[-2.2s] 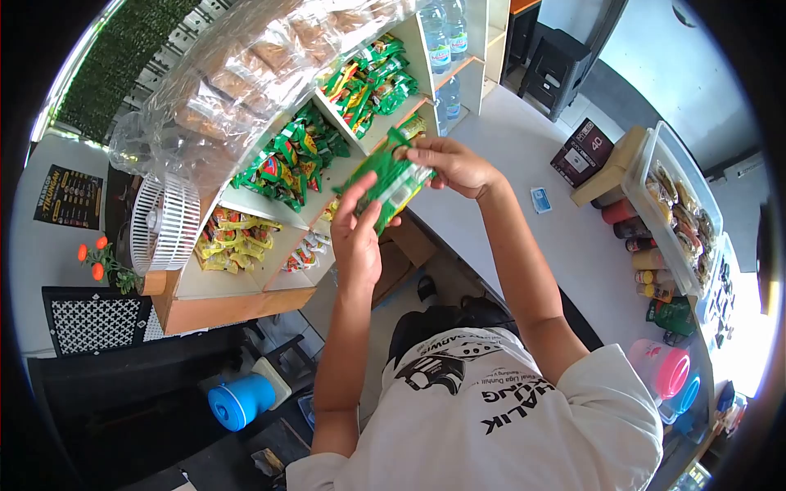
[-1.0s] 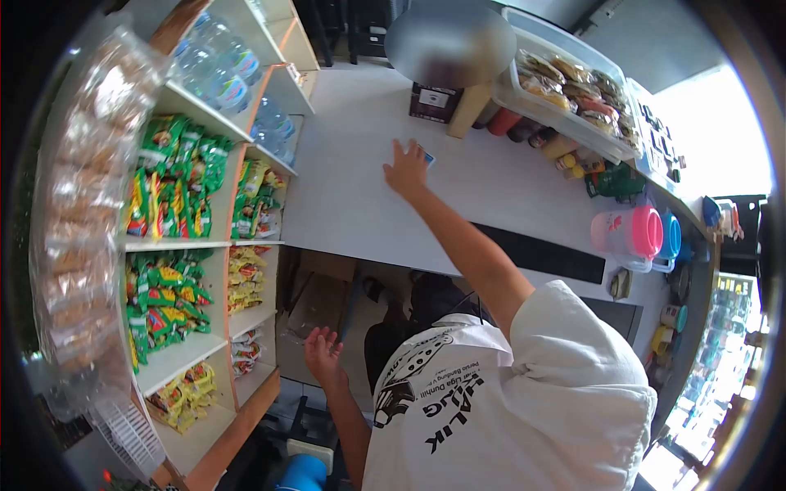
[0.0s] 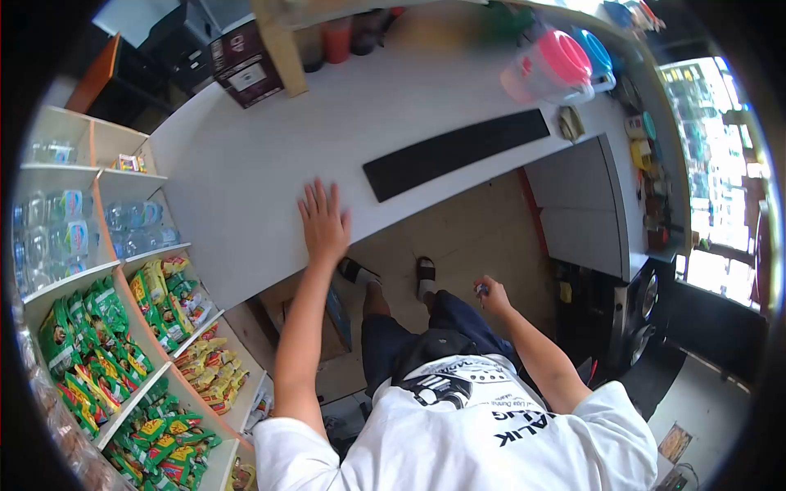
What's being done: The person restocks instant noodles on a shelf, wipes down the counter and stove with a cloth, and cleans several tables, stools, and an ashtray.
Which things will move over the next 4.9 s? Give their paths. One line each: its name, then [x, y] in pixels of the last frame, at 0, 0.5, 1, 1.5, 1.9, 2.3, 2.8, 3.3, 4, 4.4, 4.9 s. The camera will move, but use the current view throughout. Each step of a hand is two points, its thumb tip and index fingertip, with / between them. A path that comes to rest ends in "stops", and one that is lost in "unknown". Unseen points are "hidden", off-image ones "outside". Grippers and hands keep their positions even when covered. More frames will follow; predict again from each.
small blue card pack: [481, 291] [483, 253] [469, 213] [463, 201] hidden hidden hidden hidden hidden hidden hidden
white counter drawer: hidden [439, 191] [451, 219] [460, 216] hidden hidden hidden hidden hidden hidden hidden
beige cleaning cloth: [570, 123] [570, 123] [570, 123] [570, 123] [565, 144] [414, 154] [272, 285] [180, 134] [287, 127] [394, 307] [539, 336]
left hand: [348, 210]/[333, 183] [347, 235]/[370, 220] [373, 247]/[388, 231] [396, 244]/[412, 231] [383, 234]/[401, 208] [365, 248]/[381, 231] [333, 355]/[340, 350] [333, 334]/[339, 332] [327, 324]/[330, 324] [364, 294]/[377, 287] [546, 332]/[549, 328]
right hand: [480, 291]/[476, 285] [480, 245]/[480, 240] [471, 203]/[476, 203] [560, 138]/[575, 133] [580, 137]/[577, 137] [433, 149]/[427, 143] [271, 277]/[257, 277] [176, 155]/[175, 146] [279, 158]/[275, 150] [394, 298]/[393, 289] [555, 360]/[558, 357]

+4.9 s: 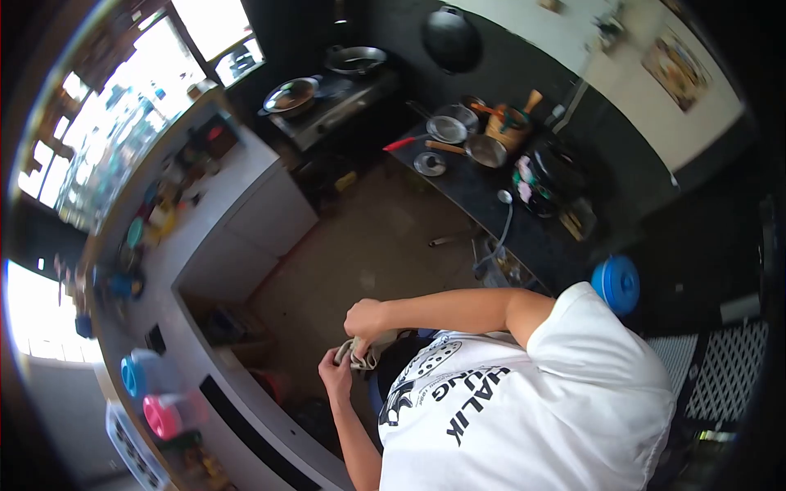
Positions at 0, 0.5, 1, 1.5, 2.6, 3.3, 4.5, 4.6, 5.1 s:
beige cleaning cloth: [356, 354] [394, 267] [511, 301] [573, 254] [551, 231] [569, 259] [527, 205] [508, 200] [542, 231]
grey power cord: [506, 227] [506, 227] [506, 227] [508, 222] [483, 195] [480, 196] [478, 195] [478, 196] [474, 200]
left hand: [347, 352]/[344, 346] [382, 286]/[384, 277] [485, 294]/[486, 296] [498, 256]/[493, 256] [459, 206]/[455, 205] [461, 211]/[457, 209] [450, 203]/[448, 205] [446, 205]/[445, 207] [421, 226]/[418, 226]
right hand: [364, 356]/[366, 334] [421, 292]/[423, 285] [514, 306]/[507, 303] [556, 260]/[571, 257] [538, 240]/[555, 234] [565, 279]/[574, 268] [525, 224]/[531, 216] [503, 218]/[505, 207] [544, 247]/[549, 246]

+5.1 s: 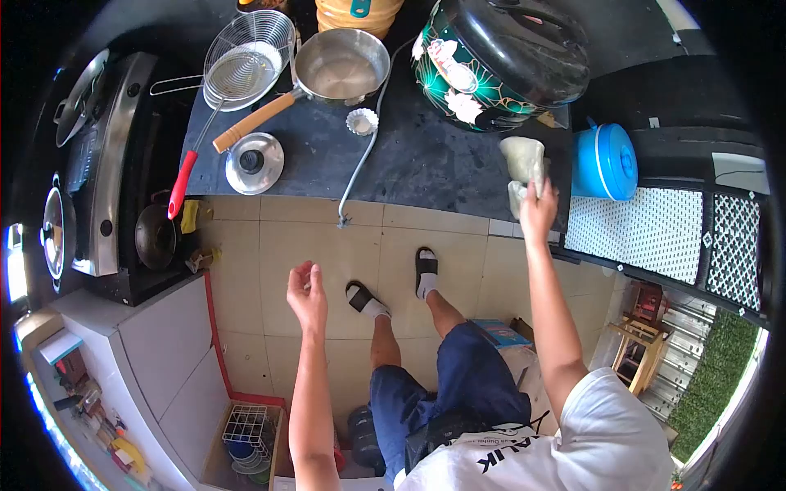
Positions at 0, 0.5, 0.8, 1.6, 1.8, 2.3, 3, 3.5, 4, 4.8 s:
beige cleaning cloth: [523, 168] [388, 173] [378, 162] [482, 191] [468, 261] [476, 196] [238, 380] [151, 271] [65, 188] [68, 177]
grey power cord: [366, 153] [352, 150] [335, 153] [321, 179] stops
left hand: [316, 267]/[311, 263] [322, 204]/[318, 208] [304, 199]/[300, 200] [356, 344]/[358, 344] [381, 394]/[381, 395] [367, 408]/[364, 408] [224, 420]/[235, 423] [183, 398]/[190, 397] [56, 307]/[59, 305] [56, 287]/[65, 286]
right hand: [526, 183]/[533, 175] [400, 201]/[397, 186] [389, 182]/[389, 159] [476, 211]/[477, 184] [488, 244]/[483, 231] [466, 235]/[461, 209] [212, 378]/[215, 353] [123, 238]/[142, 239] [56, 171]/[59, 179] [56, 173]/[63, 181]

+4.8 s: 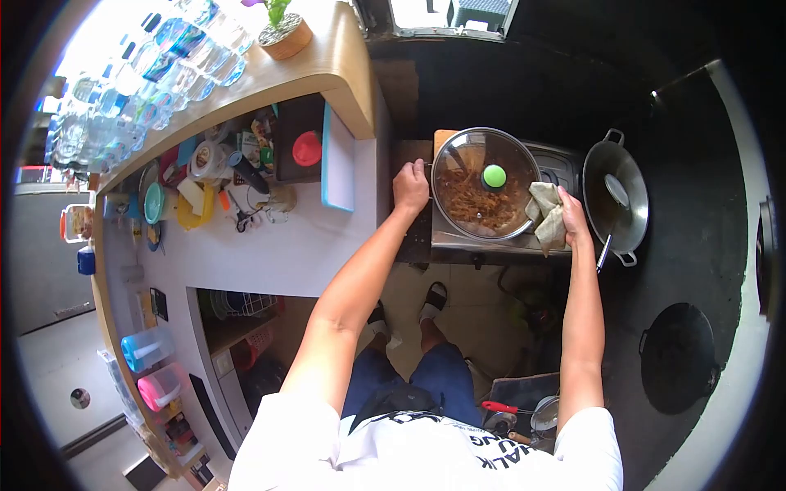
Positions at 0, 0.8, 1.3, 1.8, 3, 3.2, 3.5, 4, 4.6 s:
beige cleaning cloth: [548, 215] [485, 369] [422, 402] [436, 374] [422, 395] [414, 429] [414, 480] outside outside
pot of stew with green-knobbed glass lid: [485, 183] [432, 337] [408, 372] [428, 349] [413, 378] [411, 428] [419, 490] outside outside
left hand: [419, 158]/[418, 171] [372, 303]/[367, 313] [373, 334]/[368, 339] [410, 324]/[405, 327] [377, 344]/[377, 348] [371, 378]/[367, 384] [395, 435]/[388, 437] outside outside
right hand: [559, 187]/[545, 191] [511, 353]/[503, 346] [443, 397]/[438, 392] [449, 371]/[447, 369] [439, 393]/[436, 389] [431, 427]/[427, 421] [433, 482]/[431, 476] outside outside

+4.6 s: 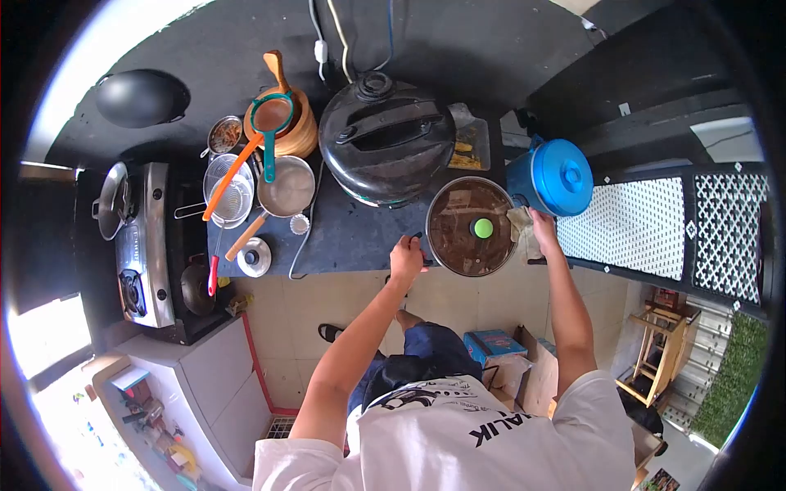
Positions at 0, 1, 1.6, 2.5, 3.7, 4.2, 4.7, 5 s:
beige cleaning cloth: [524, 230] [318, 360] [142, 277] [129, 328] [150, 199] [177, 289] [172, 281] [167, 259]
left hand: [417, 237]/[420, 242] [268, 362]/[273, 359] [210, 407]/[213, 403] [199, 396]/[204, 395] [199, 347]/[204, 346] [212, 361]/[216, 360] [239, 365]/[243, 363] [224, 354]/[228, 352]
right hand: [531, 208]/[527, 209] [319, 357]/[310, 333] [133, 277]/[132, 266] [132, 329]/[133, 327] [148, 195]/[145, 189] [176, 277]/[170, 273] [180, 285]/[172, 284] [171, 265]/[168, 257]

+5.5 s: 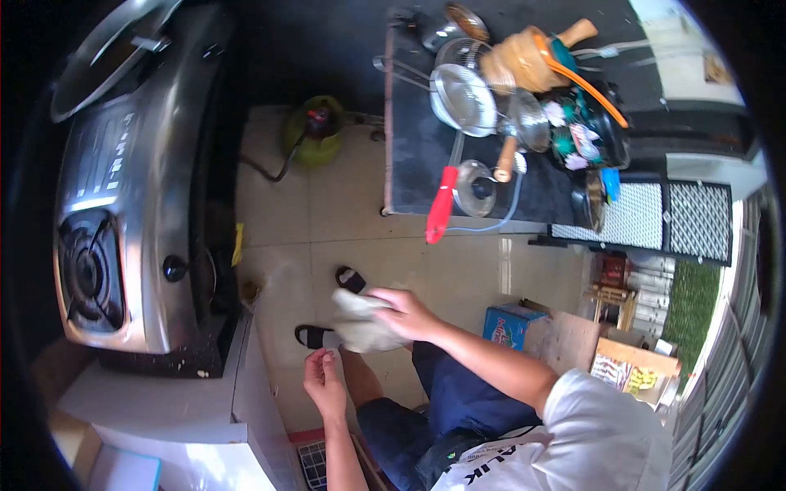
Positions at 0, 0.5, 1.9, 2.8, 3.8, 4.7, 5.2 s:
beige cleaning cloth: [365, 322] [544, 182] [566, 215] [538, 208] [559, 367] [627, 319] [645, 287]
small steel lid with black knob: [475, 189] [475, 189] [480, 226] [486, 181] [486, 181] hidden hidden
left hand: [327, 355]/[327, 351] [487, 247]/[488, 225] [493, 235]/[494, 213] [505, 273]/[499, 259] [576, 376]/[574, 371] [628, 322]/[624, 322] [654, 292]/[651, 292]
right hand: [376, 314]/[367, 295] [542, 203]/[539, 183] [580, 208]/[575, 206] [530, 215]/[533, 207] [531, 378]/[548, 368] [619, 336]/[600, 329] [638, 289]/[637, 281]

